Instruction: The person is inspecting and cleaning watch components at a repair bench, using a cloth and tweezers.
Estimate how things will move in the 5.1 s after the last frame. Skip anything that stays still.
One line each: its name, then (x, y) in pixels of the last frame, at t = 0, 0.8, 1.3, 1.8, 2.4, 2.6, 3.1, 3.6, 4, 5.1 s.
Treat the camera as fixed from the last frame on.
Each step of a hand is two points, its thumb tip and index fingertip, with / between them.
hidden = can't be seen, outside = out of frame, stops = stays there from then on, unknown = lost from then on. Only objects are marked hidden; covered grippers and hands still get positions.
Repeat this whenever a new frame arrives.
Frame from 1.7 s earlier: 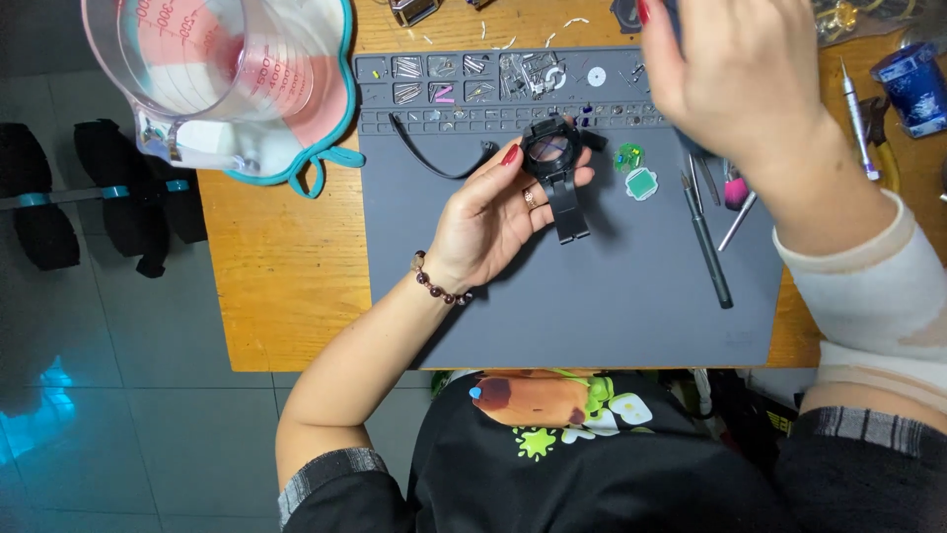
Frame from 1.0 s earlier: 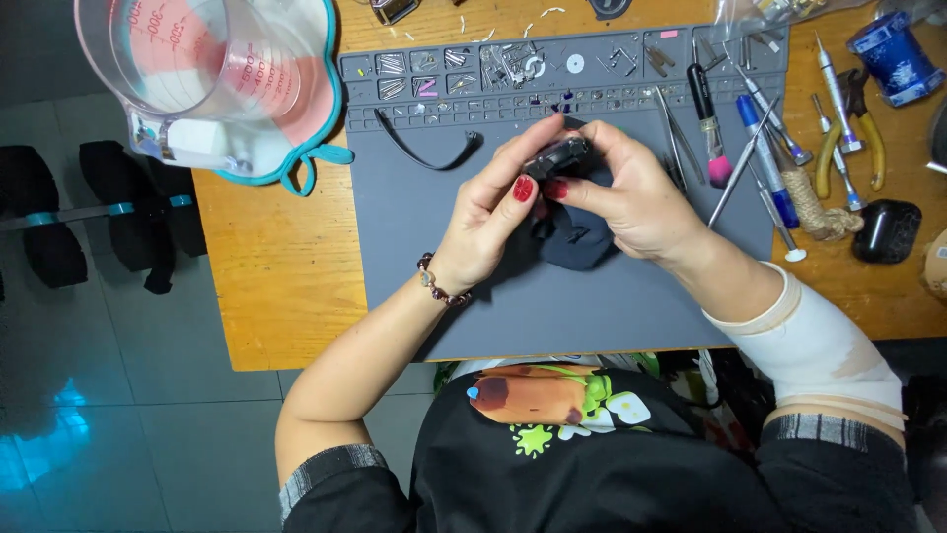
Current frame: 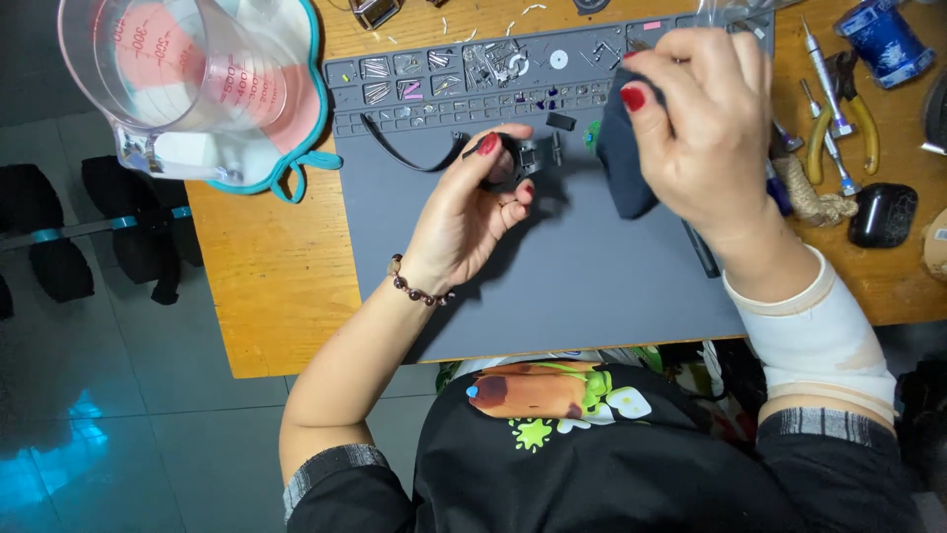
black wristwatch with strap: (507, 158) (544, 145) (533, 222) (540, 222) (541, 233) (536, 211) (542, 237) (555, 244) (546, 235) (514, 212)
dark blue cleaning cloth: (627, 145) (556, 169) (560, 213) (669, 154) (624, 231) (698, 167) (577, 178) (633, 185) (747, 42) (538, 20)
left hand: (492, 144)/(523, 130) (507, 159)/(540, 123) (517, 165)/(559, 156) (568, 236)/(546, 170) (537, 244)/(551, 165) (534, 215)/(540, 191) (525, 188)/(546, 162) (551, 215)/(558, 148) (544, 193)/(566, 153) (500, 163)/(524, 134)
right hand: (642, 82)/(640, 67) (557, 175)/(562, 113) (559, 187)/(550, 172) (635, 138)/(638, 91) (626, 218)/(612, 223) (670, 172)/(657, 146) (561, 197)/(562, 164) (571, 194)/(593, 201) (694, 37)/(697, 17) (578, 36)/outside

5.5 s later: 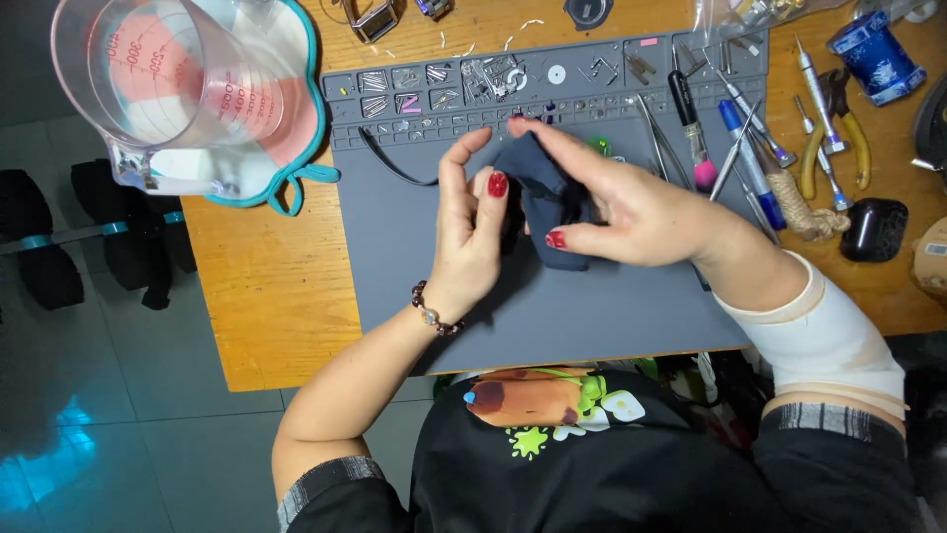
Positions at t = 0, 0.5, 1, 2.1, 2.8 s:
black wristwatch with strap: (512, 225) (539, 261) (530, 257) (542, 262) (531, 258)
dark blue cleaning cloth: (545, 195) (575, 239) (584, 212) (631, 211) (575, 222)
left hand: (499, 182)/(491, 139) (523, 217)/(532, 152) (514, 212)/(533, 146) (519, 223)/(546, 157) (510, 213)/(527, 146)
right hand: (549, 234)/(517, 124) (552, 253)/(544, 204) (533, 214)/(538, 199) (577, 201)/(574, 178) (535, 225)/(529, 197)

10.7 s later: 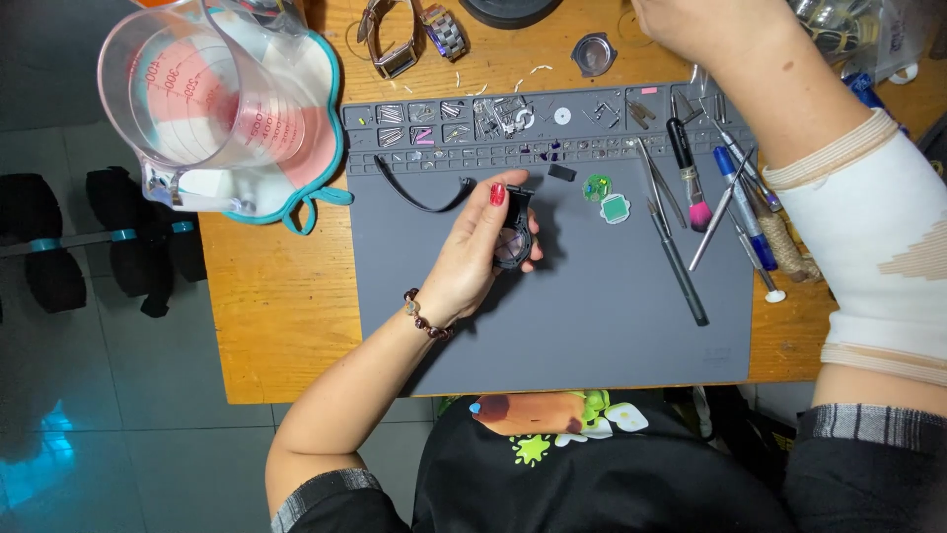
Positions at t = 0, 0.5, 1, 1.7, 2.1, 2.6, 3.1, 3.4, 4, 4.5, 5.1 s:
black wristwatch with strap: (512, 243) (512, 244) (504, 246) (563, 251) (581, 272) (573, 278) (570, 265) (565, 252) (554, 285) (550, 300) (590, 339)
dark blue cleaning cloth: hidden hidden hidden (608, 239) (609, 249) (648, 233) (660, 233) (695, 195) (587, 239) (567, 245) (576, 239)
left hand: (498, 192)/(524, 180) (503, 194)/(534, 192) (492, 190)/(528, 215) (557, 211)/(558, 192) (578, 238)/(575, 186) (572, 238)/(584, 191) (570, 231)/(597, 227) (574, 232)/(571, 233) (562, 233)/(576, 221) (520, 203)/(543, 182) (616, 300)/(575, 219)

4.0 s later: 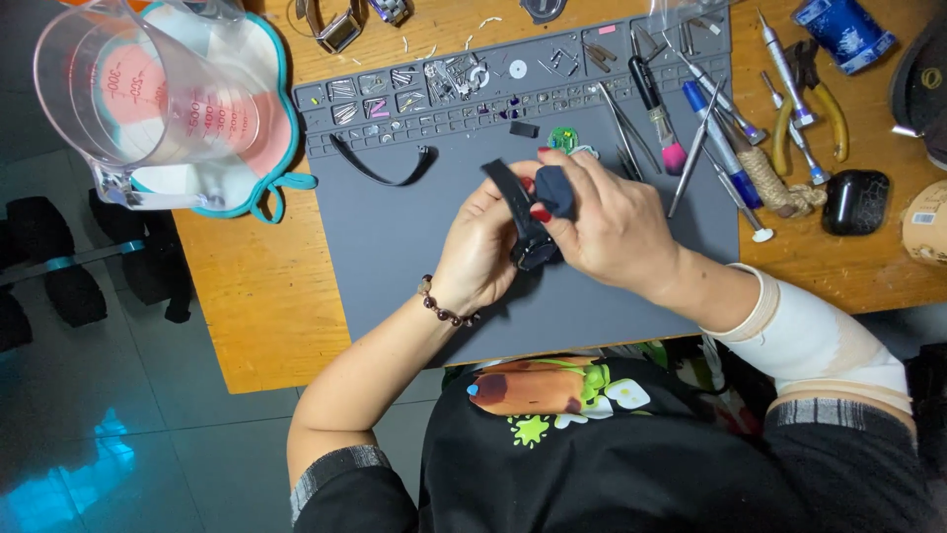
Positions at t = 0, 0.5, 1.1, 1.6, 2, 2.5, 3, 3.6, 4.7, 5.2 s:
black wristwatch with strap: (533, 246) (530, 260) (579, 296) (559, 291) (540, 280) (519, 246) (531, 230) stops
dark blue cleaning cloth: (555, 191) (534, 200) (543, 192) hidden hidden hidden hidden hidden hidden hidden
left hand: (531, 189)/(546, 174) (481, 161)/(505, 136) (590, 252)/(542, 172) (604, 268)/(582, 216) (548, 292)/(534, 252) (507, 231)/(532, 216) (495, 151)/(490, 128) (532, 146)/(538, 138) (502, 119)/(508, 120) (506, 118)/(515, 116)
right hand: (534, 200)/(557, 151) (514, 225)/(535, 142) (571, 180)/(547, 132) unknown

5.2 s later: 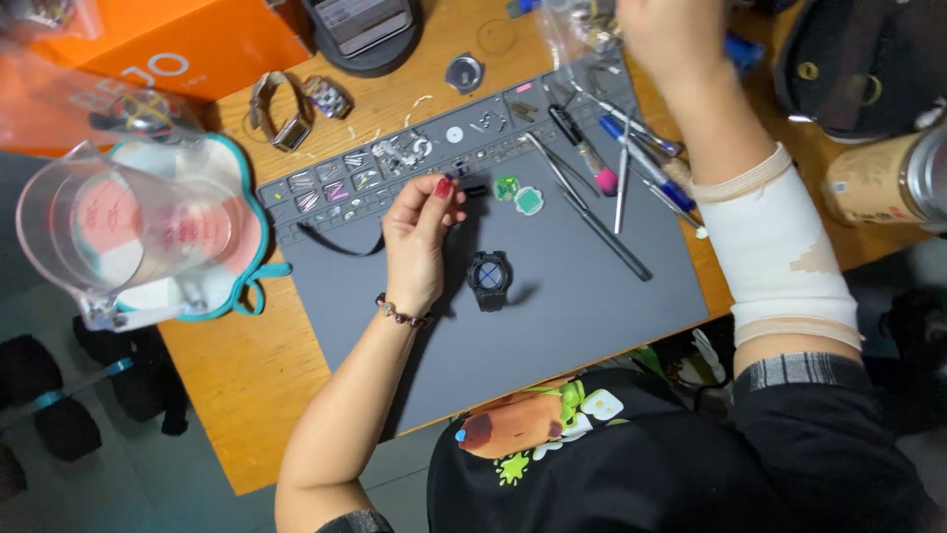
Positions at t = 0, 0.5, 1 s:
left hand: (447, 188)/(454, 185) (448, 188)/(458, 186) (492, 235)/(498, 224)

